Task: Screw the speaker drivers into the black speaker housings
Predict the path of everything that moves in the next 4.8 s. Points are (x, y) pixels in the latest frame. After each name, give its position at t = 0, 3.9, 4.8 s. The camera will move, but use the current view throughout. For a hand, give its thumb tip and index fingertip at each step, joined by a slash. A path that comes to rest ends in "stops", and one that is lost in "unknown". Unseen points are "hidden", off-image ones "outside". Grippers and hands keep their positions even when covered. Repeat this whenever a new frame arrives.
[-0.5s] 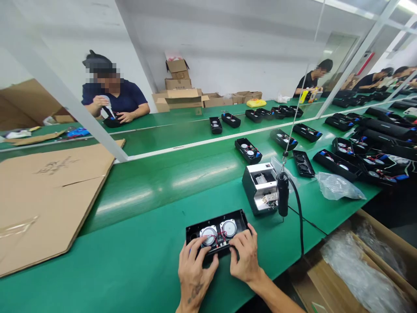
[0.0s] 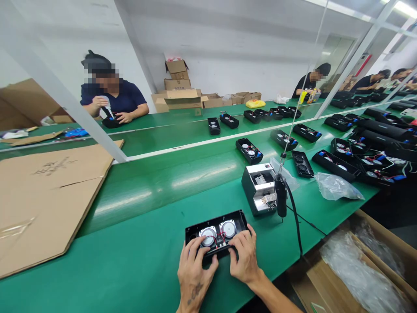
black speaker housing with two drivers: (217, 235) (221, 162) (221, 162)
black speaker housing with two drivers: hidden (105, 307) (219, 249)
left hand: (209, 251)/(209, 250) (149, 293)/(151, 270) (207, 271)/(204, 266)

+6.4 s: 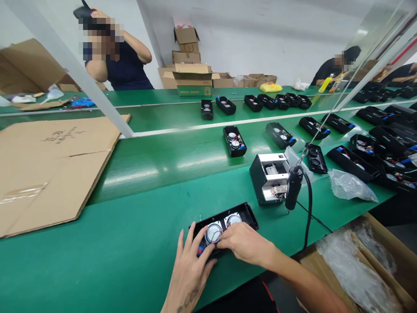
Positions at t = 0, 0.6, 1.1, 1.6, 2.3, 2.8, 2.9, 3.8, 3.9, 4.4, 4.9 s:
black speaker housing with two drivers: (223, 230) (224, 230) (224, 229) (221, 219) (223, 219) (225, 229) stops
black corded electric screwdriver: (294, 188) (294, 188) (294, 188) (294, 188) (294, 188) (294, 188) (295, 183) (298, 176) (304, 199) (282, 216) (271, 227)
left hand: (206, 253)/(215, 244) (208, 252)/(217, 240) (217, 252)/(220, 242) (214, 235)/(201, 229) (216, 236)/(204, 233) (219, 249)/(215, 248) (219, 250)/(215, 250) (221, 245)/(217, 246) (222, 246)/(218, 246) stops
right hand: (225, 244)/(220, 252) (228, 249)/(218, 252) (232, 247)/(222, 249) (220, 231)/(213, 223) (214, 233)/(205, 222) (287, 199)/(307, 188) (288, 190)/(297, 182) (279, 180)/(285, 180) (282, 198)/(284, 193) (258, 216)/(262, 208) (242, 230)/(249, 223)

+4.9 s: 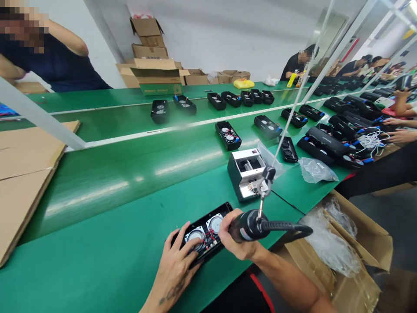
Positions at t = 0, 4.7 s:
black corded electric screwdriver: (245, 228) (272, 217)
left hand: (203, 257)/(200, 255) (198, 244)/(198, 249)
right hand: (215, 238)/(223, 229) (238, 215)/(244, 206)

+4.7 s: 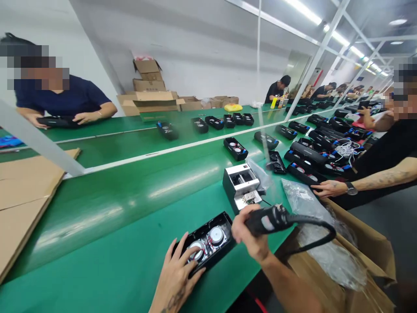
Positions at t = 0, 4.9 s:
black speaker housing with two drivers: (207, 245) (188, 169)
black corded electric screwdriver: (262, 222) (255, 193)
right hand: (233, 223)/(238, 215) (206, 262)/(198, 230)

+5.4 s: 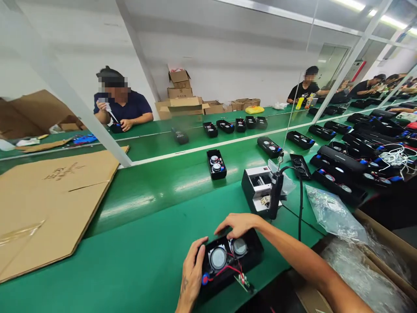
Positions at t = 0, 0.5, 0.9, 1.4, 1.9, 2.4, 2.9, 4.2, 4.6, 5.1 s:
black speaker housing with two drivers: (229, 257) (228, 252) (226, 249) (228, 252) (228, 251) (229, 251) (227, 239) (229, 253) (228, 251) (228, 237)
black corded electric screwdriver: (276, 196) (276, 196) (276, 196) (276, 196) (276, 196) (276, 196) (276, 196) (276, 196) (284, 202) (279, 181)
left hand: (203, 244)/(207, 239) (216, 277)/(216, 257) (207, 265)/(217, 267) (216, 279)/(223, 263) (216, 278)/(223, 269) (228, 281)/(224, 265) (219, 261)/(213, 258) (225, 280)/(220, 274) (224, 272)/(220, 271) (224, 254)/(222, 256)
right hand: (231, 239)/(213, 235) (250, 288)/(246, 275) (239, 255)/(229, 259) (229, 267)/(224, 277) (236, 275)/(229, 278) (236, 273)/(224, 273) (227, 255)/(217, 247) (278, 201)/(286, 190) (273, 201)/(275, 197) (263, 188)/(269, 185)

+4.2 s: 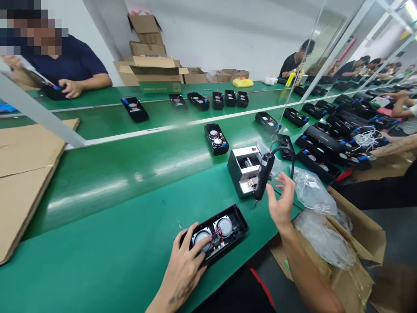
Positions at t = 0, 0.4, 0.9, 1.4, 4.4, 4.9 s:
black speaker housing with two drivers: (214, 237) (212, 235) (213, 222) (213, 223) (214, 215) (207, 219)
black corded electric screwdriver: (263, 177) (271, 186) (267, 165) (267, 202) hidden hidden
left hand: (209, 262)/(204, 258) (209, 256)/(204, 255) (208, 239)/(206, 241) (206, 238)/(207, 241) (206, 235)/(214, 225) unknown
right hand: (266, 185)/(274, 173) (260, 184)/(262, 180) (251, 172)/(257, 169) (243, 206)/(248, 190) unknown

